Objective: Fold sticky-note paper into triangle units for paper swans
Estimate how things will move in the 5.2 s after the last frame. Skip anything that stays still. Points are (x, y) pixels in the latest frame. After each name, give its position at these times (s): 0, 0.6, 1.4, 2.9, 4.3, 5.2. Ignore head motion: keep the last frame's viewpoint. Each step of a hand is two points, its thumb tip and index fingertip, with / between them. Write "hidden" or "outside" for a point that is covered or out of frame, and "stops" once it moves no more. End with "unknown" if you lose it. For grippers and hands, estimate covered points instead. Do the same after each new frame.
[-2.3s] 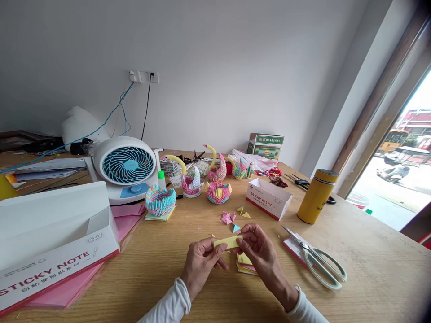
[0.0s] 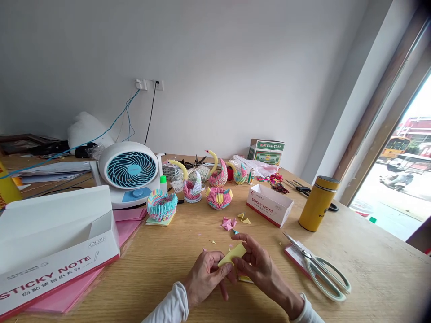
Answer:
yellow sticky-note sheet: (232, 256) (233, 253) (248, 239) (229, 254) stops
left hand: (236, 266)/(233, 278) (233, 260)/(233, 273) (229, 251)/(227, 263) (231, 253)/(227, 260) (226, 257)/(229, 257) (229, 250)/(226, 254)
right hand: (234, 257)/(233, 241) (247, 240)/(244, 234) (245, 240)/(252, 253) (230, 257)/(233, 259) (233, 257)/(233, 259) (229, 258)/(231, 260)

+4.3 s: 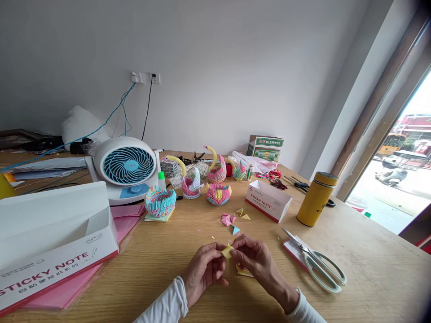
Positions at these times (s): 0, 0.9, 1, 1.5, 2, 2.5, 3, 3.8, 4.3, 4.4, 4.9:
yellow sticky-note sheet: (228, 252) (228, 249) (228, 249) (227, 253) (228, 254) (228, 254) (227, 252) (228, 252) (230, 257) (230, 257) (229, 264)
left hand: (225, 253)/(228, 252) (228, 245)/(225, 250) (227, 243)/(223, 248) (228, 245)/(226, 251) (229, 248)/(228, 254) (231, 248)/(226, 259) (229, 246)/(226, 257) (224, 242)/(223, 251) (227, 250)/(227, 255) (227, 250)/(227, 255) (229, 261)/(231, 254)
right hand: (232, 252)/(232, 254) (228, 254)/(230, 255) (228, 254)/(230, 257) (231, 250)/(232, 259) (229, 254)/(233, 261) (230, 253)/(233, 259) (230, 249)/(233, 257) (234, 245)/(232, 255) (233, 244)/(230, 256) (233, 244)/(229, 256) (229, 247)/(226, 247)

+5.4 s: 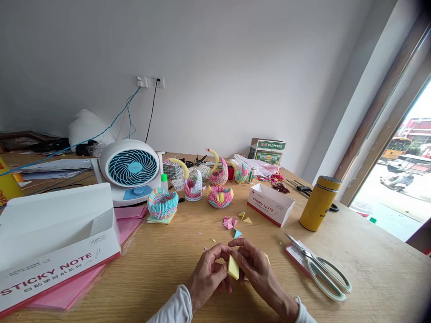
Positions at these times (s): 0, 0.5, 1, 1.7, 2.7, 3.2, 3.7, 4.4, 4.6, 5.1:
yellow sticky-note sheet: (233, 267) (234, 267) (234, 266) (230, 263) (228, 252) (223, 244) (226, 246) (228, 243) (229, 243) (234, 253)
left hand: (236, 260)/(237, 260) (233, 259)/(240, 254) (235, 261)/(239, 254) (230, 254)/(229, 259) (222, 243)/(220, 251) (227, 247)/(222, 250) (230, 250)/(227, 252) (233, 251)/(230, 250) (232, 250)/(231, 255) (234, 253)/(232, 259)
right hand: (232, 251)/(229, 250) (234, 249)/(231, 248) (233, 249)/(231, 249) (224, 275)/(225, 256) (235, 263)/(226, 268) (235, 253)/(230, 259) (234, 248)/(236, 256) (235, 250)/(237, 247) stops

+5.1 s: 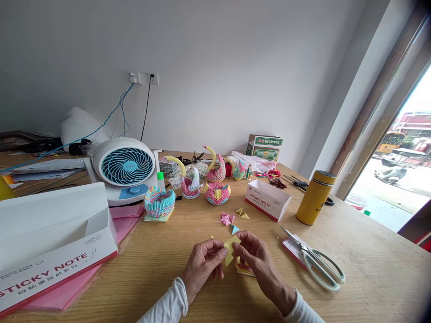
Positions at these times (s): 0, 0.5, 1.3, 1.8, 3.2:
right hand: (233, 244)/(234, 244) (232, 251)/(233, 254) (233, 245)/(232, 250) (235, 249)/(233, 255) (230, 248)/(230, 249)

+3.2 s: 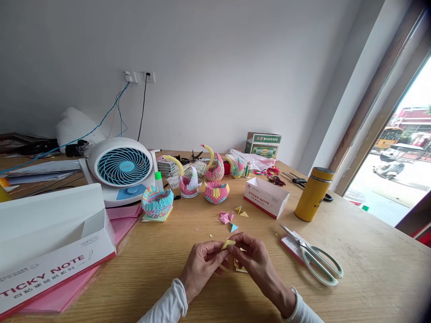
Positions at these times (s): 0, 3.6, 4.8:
left hand: (230, 250)/(235, 252) (226, 248)/(222, 257) (222, 242)/(229, 243)

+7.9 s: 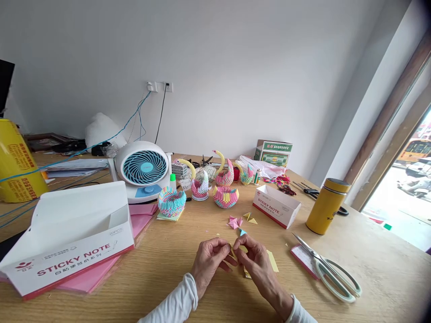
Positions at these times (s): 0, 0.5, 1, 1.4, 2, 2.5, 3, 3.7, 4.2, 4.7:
right hand: (233, 247)/(236, 252) (233, 248)/(236, 254) (236, 243)/(236, 238) (234, 247)/(234, 243) (234, 247)/(234, 244) (234, 247)/(236, 252) (236, 247)/(236, 250) (237, 250)/(236, 255) (236, 247)/(238, 251) (238, 244)/(235, 251)

